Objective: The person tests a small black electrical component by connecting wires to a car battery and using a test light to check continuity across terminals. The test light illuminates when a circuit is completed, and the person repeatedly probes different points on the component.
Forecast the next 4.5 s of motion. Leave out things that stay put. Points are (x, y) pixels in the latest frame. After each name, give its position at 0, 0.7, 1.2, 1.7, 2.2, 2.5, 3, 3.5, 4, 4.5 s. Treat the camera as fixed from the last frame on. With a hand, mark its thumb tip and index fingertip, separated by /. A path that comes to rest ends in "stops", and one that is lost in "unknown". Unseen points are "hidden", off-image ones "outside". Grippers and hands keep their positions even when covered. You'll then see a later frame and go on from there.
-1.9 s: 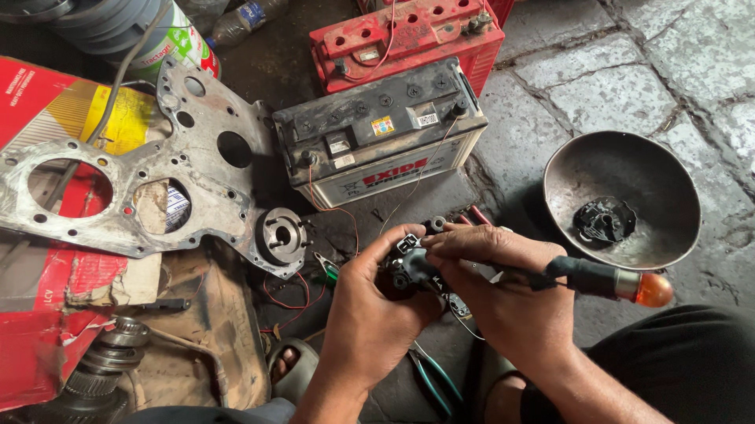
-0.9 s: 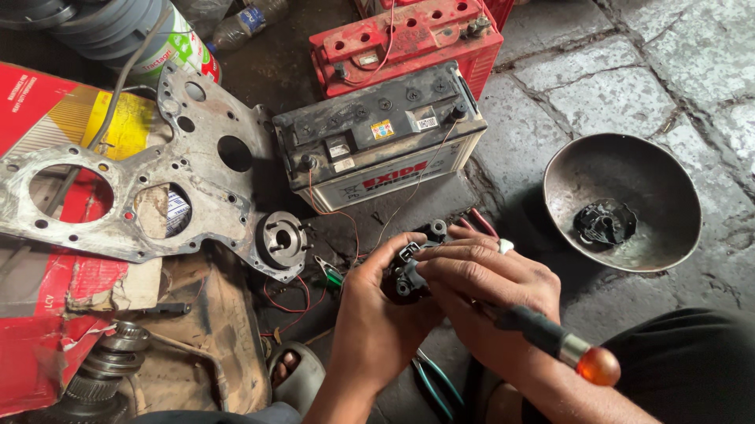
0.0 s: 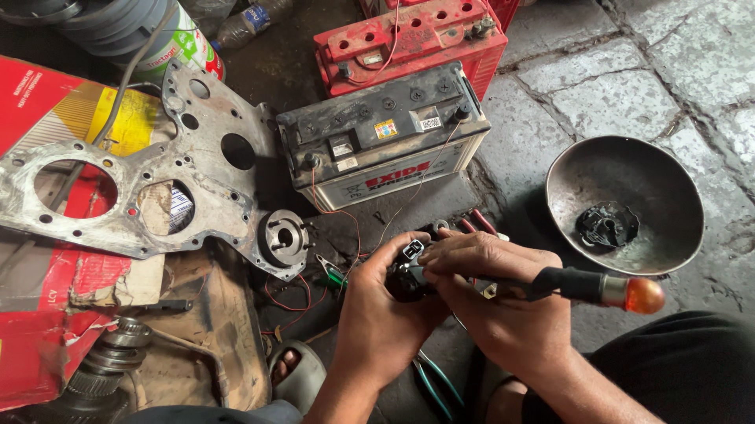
test light with amber bulb: (578, 285) (630, 257) (611, 249) (615, 231) (604, 221) (601, 214) (591, 209) stops
black voltage regulator: (409, 270) (381, 240) (382, 240) (391, 241) (389, 245) (386, 243) (383, 244) (390, 243) stops
thin orange battery wire: (346, 213) (323, 210) (322, 209) (329, 210) stops
left hand: (460, 295)/(446, 241) (408, 264)/(384, 208) (406, 268)/(391, 216) (412, 275)/(405, 219) (412, 275)/(407, 222) (411, 273)/(404, 220) (408, 275)/(399, 221) (415, 272)/(407, 219) stops
right hand: (435, 275)/(435, 268) (466, 259)/(471, 249) (457, 255)/(462, 246) (472, 246)/(474, 243) (469, 247)/(476, 239) (468, 245)/(475, 239) (469, 253)/(476, 250) (472, 237)/(479, 236) stops

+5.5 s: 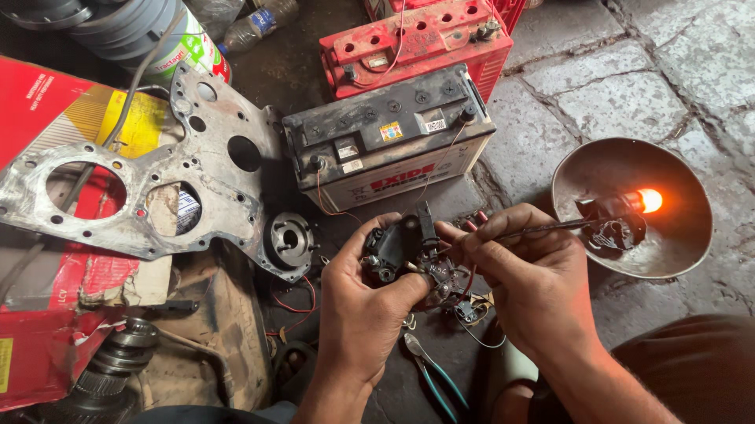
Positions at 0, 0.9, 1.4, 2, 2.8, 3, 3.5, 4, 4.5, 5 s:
test light with amber bulb: (602, 212) (610, 219) (610, 217) (699, 204) (653, 360) (660, 348) (631, 347) outside outside outside
black voltage regulator: (396, 246) (396, 245) (396, 245) (395, 251) (417, 265) (426, 275) (431, 280) (410, 263) (338, 327) hidden
thin orange battery wire: (335, 213) (336, 212) (334, 212) (331, 214) (331, 220) (333, 224) (347, 234) (330, 223) (355, 226) (355, 226)
left hand: (423, 275)/(413, 223) (420, 276)/(413, 222) (419, 272)/(408, 219) (428, 283)/(405, 216) (440, 297)/(408, 225) (448, 304)/(423, 231) (473, 307)/(440, 241) (427, 290)/(413, 235) (322, 288)/(326, 288) (363, 316)/(357, 314)
right hand: (476, 241)/(488, 234) (471, 247)/(481, 246) (478, 247)/(488, 248) (540, 218)/(551, 215) (459, 319)/(472, 315) (462, 300)/(475, 295) (458, 299)/(463, 293) (528, 277)/(556, 289) (608, 226)/(648, 233) (624, 218)/(661, 218)

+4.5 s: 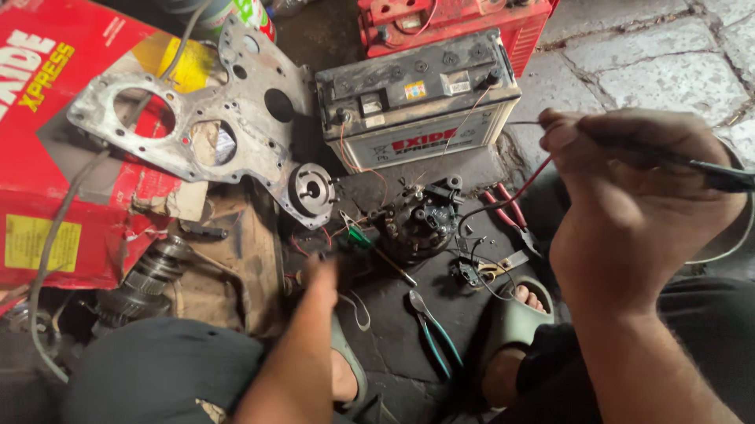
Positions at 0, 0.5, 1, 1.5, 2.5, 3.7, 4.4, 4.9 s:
test light with amber bulb: (714, 174) (737, 159) (646, 80) (474, 153) (557, 87) (510, 102) (551, 90) (548, 89)
black voltage regulator marked N96: (432, 218) (432, 218) (432, 218) (434, 208) (464, 149) (442, 197) (463, 146) (453, 146)
thin orange battery wire: (372, 174) (372, 174) (372, 174) (364, 166) (358, 138) (342, 143) (356, 144) (353, 140)
left hand: (334, 227)/(339, 231) (370, 262)/(366, 262) (376, 243)/(380, 239) (385, 208)/(384, 201) (420, 184)/(432, 186) (416, 179)/(425, 182) (447, 202)/(456, 209) (448, 204)/(454, 206)
right hand: (564, 123)/(596, 126) (580, 117)/(611, 115) (535, 144)/(517, 134) (450, 190)/(453, 190) (509, 144)/(502, 152) (485, 179)/(468, 172) (512, 151)/(494, 146) (495, 157)/(484, 146)

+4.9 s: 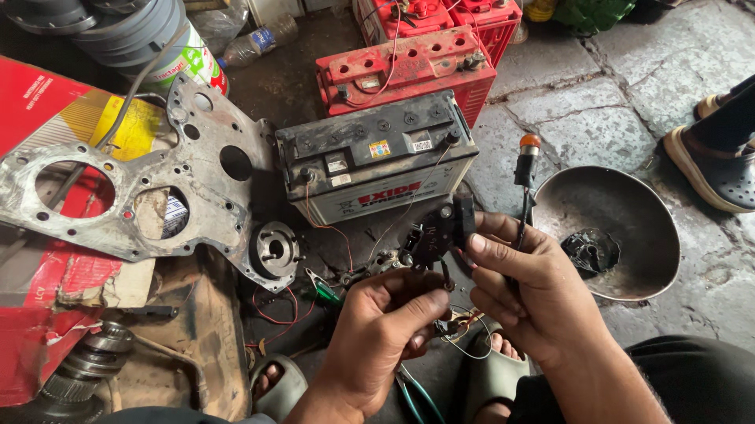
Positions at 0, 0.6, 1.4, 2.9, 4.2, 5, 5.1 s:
test light with amber bulb: (525, 177) (485, 204) (611, 188) (616, 222) (611, 221) (663, 245) (662, 253)
black voltage regulator marked N96: (439, 233) (413, 244) (391, 247) (392, 246) (391, 247) (444, 281) (445, 281)
left hand: (440, 294)/(445, 293) (410, 296)/(414, 265) (391, 281)/(391, 231) (393, 283)/(393, 237) (391, 283)/(395, 247) (431, 325)/(438, 308) (431, 326)/(438, 307)
right hand: (481, 241)/(467, 228) (458, 249)/(453, 256) (498, 244)/(495, 234) (477, 248)/(483, 237) (476, 247)/(484, 236) (493, 259)/(499, 246) (488, 261)/(494, 247)

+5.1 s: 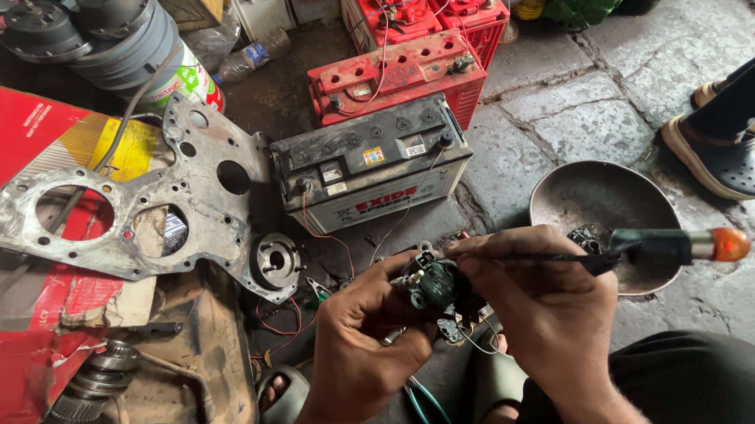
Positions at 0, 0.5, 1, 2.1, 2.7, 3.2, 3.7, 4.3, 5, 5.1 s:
test light with amber bulb: (646, 250) (639, 264) (638, 245) stops
left hand: (424, 332)/(430, 313) (427, 334)/(432, 270) (425, 331)/(433, 289) (425, 330)/(434, 273) (424, 331)/(431, 267) (424, 330)/(435, 277) (426, 331)/(434, 279) (424, 331)/(437, 308) stops

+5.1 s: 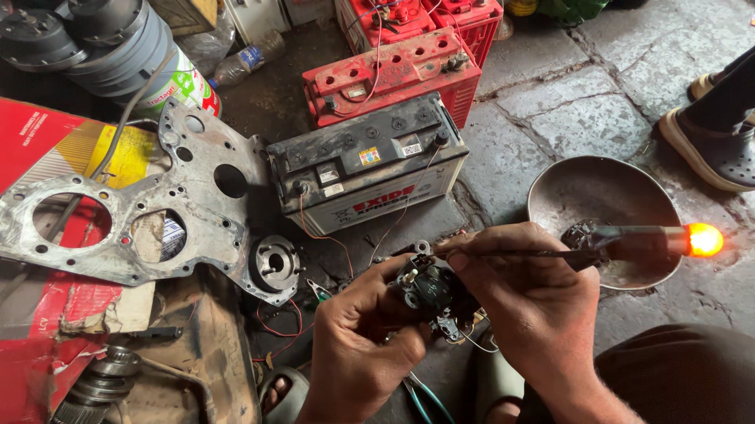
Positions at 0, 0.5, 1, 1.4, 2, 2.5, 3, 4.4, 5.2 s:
test light with amber bulb: (625, 244) (626, 244) (626, 244) (625, 243) (667, 236) (708, 230) (496, 185) (480, 202) (467, 212)
black voltage regulator marked N96: (431, 287) (431, 287) (431, 287) (430, 286) (340, 253) (442, 296) (432, 275) (420, 277) (418, 278)
thin orange battery wire: (327, 238) (326, 238) (329, 237) (328, 238) (306, 210) (327, 240) (315, 239) stops
left hand: (418, 330)/(429, 309) (414, 332)/(429, 304) (418, 330)/(426, 311) (418, 329)/(426, 312) (331, 304)/(320, 229) (425, 341)/(430, 315) (419, 323)/(423, 288) (378, 301)/(374, 287) (379, 303)/(375, 290)
right hand: (465, 261)/(471, 245) (465, 264)/(469, 248) (465, 262)/(471, 247) (462, 259)/(469, 245) (717, 202)/(696, 206) (532, 243)/(546, 232) (510, 234)/(468, 244) (451, 287)/(448, 249) (444, 295)/(439, 255)

